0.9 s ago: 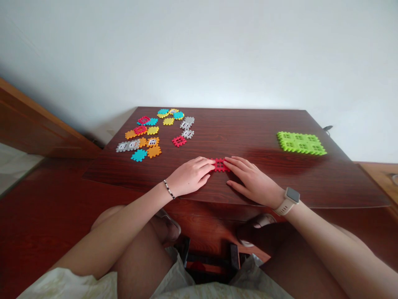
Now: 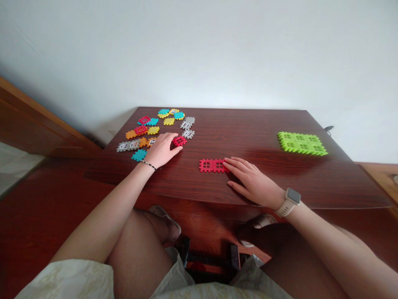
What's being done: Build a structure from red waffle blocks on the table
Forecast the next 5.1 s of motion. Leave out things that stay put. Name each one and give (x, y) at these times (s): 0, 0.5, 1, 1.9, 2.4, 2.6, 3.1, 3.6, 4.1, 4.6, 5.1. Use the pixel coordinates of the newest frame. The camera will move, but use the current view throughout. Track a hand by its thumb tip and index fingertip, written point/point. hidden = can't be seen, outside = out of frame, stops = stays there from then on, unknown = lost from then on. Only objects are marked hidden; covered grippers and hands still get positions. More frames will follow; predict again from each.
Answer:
red waffle block: (180, 141) (180, 141) (181, 147) (190, 150) (200, 154) (203, 156) stops
left hand: (180, 147)/(179, 137) (177, 145)/(180, 137) (178, 147)/(180, 136) (189, 154)/(193, 142) (198, 160)/(204, 151) (200, 161)/(206, 156) (201, 162)/(207, 161) (202, 161)/(204, 163) stops

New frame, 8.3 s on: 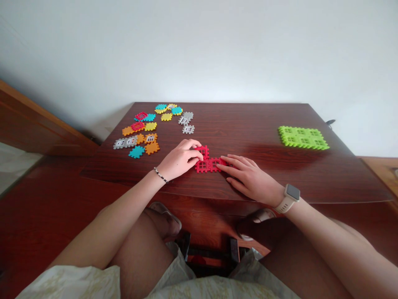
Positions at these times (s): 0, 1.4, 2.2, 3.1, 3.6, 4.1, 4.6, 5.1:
left hand: (198, 158)/(201, 162) (199, 157)/(200, 160) (203, 176)/(202, 161) (204, 173)/(203, 163) stops

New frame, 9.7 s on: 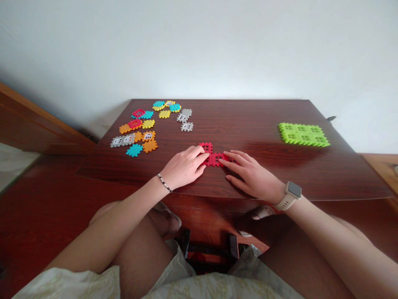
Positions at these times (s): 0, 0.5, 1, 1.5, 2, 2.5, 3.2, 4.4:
left hand: (204, 164)/(209, 156) (205, 163)/(212, 156) (204, 164)/(212, 157) (206, 165)/(210, 155) (204, 166)/(209, 154) (205, 167)/(209, 146) (205, 166)/(211, 149) (164, 123)/(161, 113)

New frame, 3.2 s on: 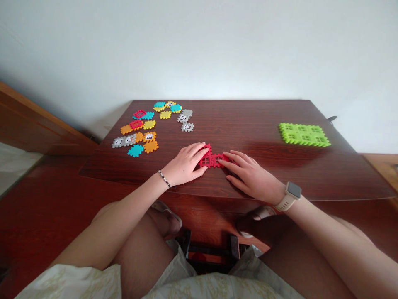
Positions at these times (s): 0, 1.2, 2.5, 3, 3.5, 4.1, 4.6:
red waffle block: (140, 114) (140, 114) (161, 119) (168, 121) stops
pile of multicolored waffle blocks: (156, 126) (156, 126) (160, 128) (163, 126) (169, 123) (174, 120) (172, 125)
left hand: (206, 167)/(212, 150) (165, 125)/(162, 115) (163, 125)/(162, 118) (160, 118)/(153, 113) unknown

